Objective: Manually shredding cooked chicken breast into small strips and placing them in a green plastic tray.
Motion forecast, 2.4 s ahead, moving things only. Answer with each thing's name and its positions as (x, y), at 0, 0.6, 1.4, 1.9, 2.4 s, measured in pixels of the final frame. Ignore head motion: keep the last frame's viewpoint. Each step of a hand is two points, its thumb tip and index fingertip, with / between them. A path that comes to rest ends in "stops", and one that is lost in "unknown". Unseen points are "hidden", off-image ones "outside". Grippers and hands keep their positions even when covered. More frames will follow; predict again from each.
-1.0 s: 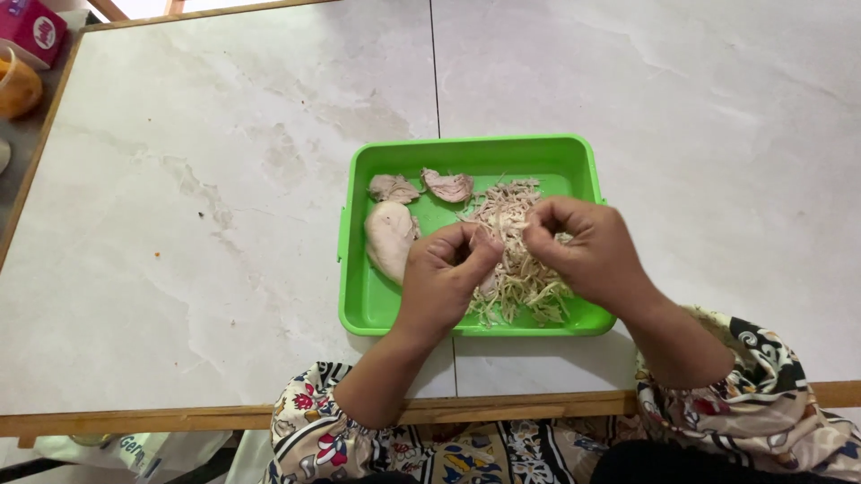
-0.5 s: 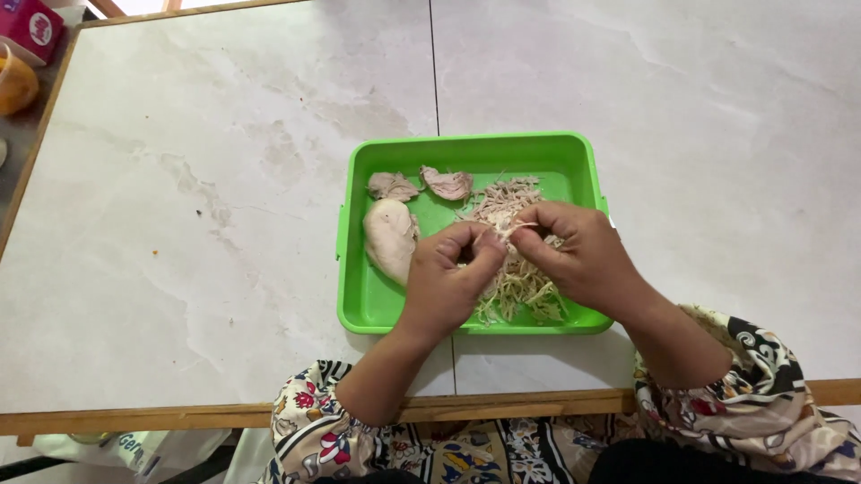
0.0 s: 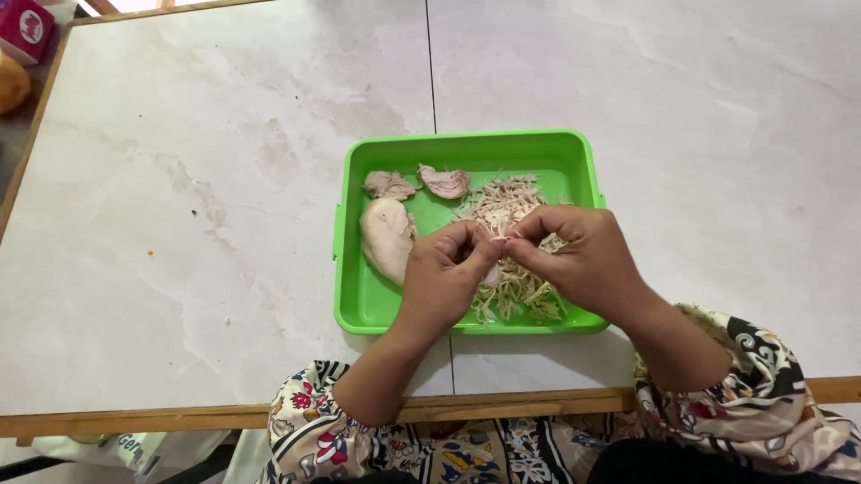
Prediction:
small piece of cooked chicken: (492, 255) (494, 245) (489, 249) (472, 235) (491, 251)
thin chicken strip: (503, 238) (510, 237) (551, 192) (533, 209) hidden
left hand: (502, 241)/(494, 259) (503, 242)/(500, 256) (505, 250)/(501, 261) (481, 234)/(484, 255) (485, 240)/(497, 242)
right hand: (509, 243)/(511, 244) (511, 241)/(515, 250) (550, 197)/(548, 200) (530, 213)/(529, 223) (520, 228)/(513, 219)

